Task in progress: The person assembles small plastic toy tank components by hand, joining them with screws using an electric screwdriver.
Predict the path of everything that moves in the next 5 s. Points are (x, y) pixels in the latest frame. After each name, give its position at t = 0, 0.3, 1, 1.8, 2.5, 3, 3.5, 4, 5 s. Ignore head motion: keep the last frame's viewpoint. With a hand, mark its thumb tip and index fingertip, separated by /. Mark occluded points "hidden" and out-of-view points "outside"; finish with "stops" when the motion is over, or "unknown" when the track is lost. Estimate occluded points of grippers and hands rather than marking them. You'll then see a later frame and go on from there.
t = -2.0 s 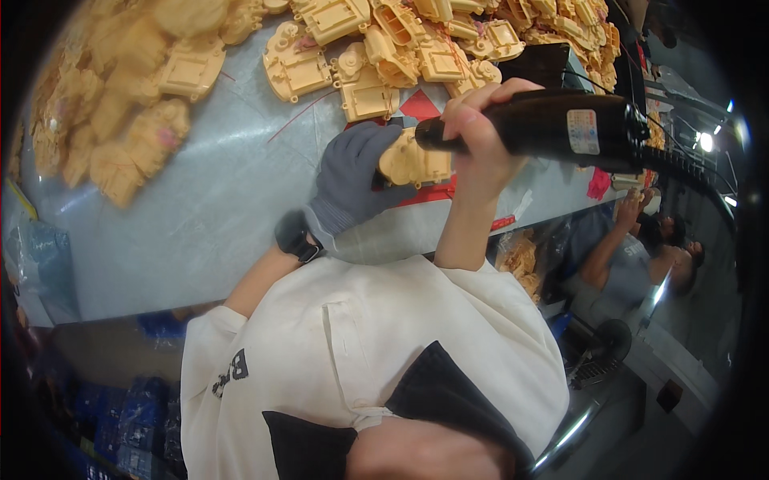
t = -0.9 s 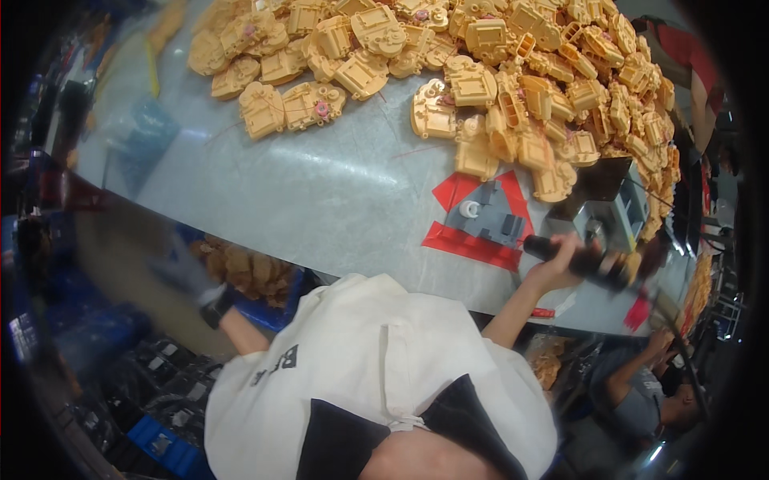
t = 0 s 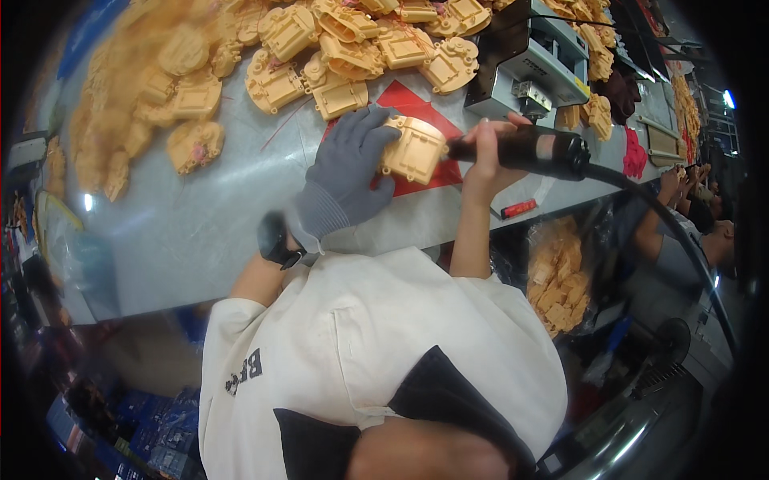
black electric screwdriver: (519, 150) (521, 145) (509, 118) (608, 111) (527, 148) (518, 143) (503, 183) (607, 119) (465, 181)
tan plastic toy tank part: (411, 150) (403, 133) (413, 141) (405, 140) (386, 137) stops
left hand: (383, 173)/(389, 132) (380, 171)/(377, 132) (415, 172)/(434, 127) (403, 172)/(408, 126) (399, 181)/(394, 124) (400, 181)/(393, 122) (401, 178)/(393, 117) (396, 180)/(377, 115) (397, 175)/(375, 108)
right hand: (484, 122)/(511, 115) (485, 119)/(511, 112) (465, 101)/(502, 87) (583, 83)/(609, 79) (467, 133)/(507, 84) (458, 134)/(496, 91) (434, 155)/(475, 123) (581, 96)/(606, 88) (382, 165)/(423, 137)

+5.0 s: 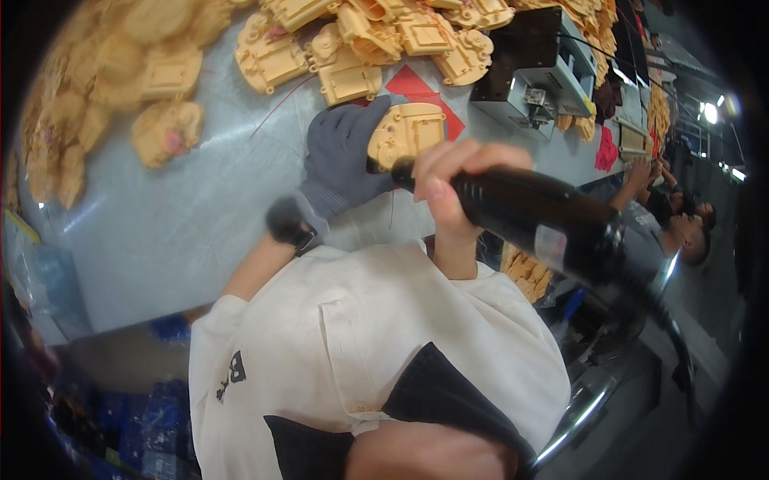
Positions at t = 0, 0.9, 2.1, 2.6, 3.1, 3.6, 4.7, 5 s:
black electric screwdriver: (514, 211) (582, 176) (544, 100) (566, 140) (559, 144) (570, 211) (555, 192) (556, 197)
tan plastic toy tank part: (406, 136) (404, 133) (406, 135) (323, 209) hidden hidden hidden hidden
tan plastic toy tank part with pink gear: (167, 132) (167, 132) (167, 132) (167, 132) (167, 132) (260, 137) (386, 158) (402, 138)
left hand: (399, 169)/(386, 99) (381, 166)/(383, 106) (405, 140)/(376, 81) (285, 233)/(249, 216) (140, 299)/(106, 298) (257, 147)/(226, 109) (372, 188)/(398, 142) (356, 150)/(410, 124)
right hand: (424, 180)/(475, 159) (538, 147)/(578, 110) (530, 93)/(544, 56) (578, 123)/(589, 97) (580, 138)/(566, 102) (595, 206)/(588, 181) (576, 186)/(566, 164) (574, 189)/(566, 170)

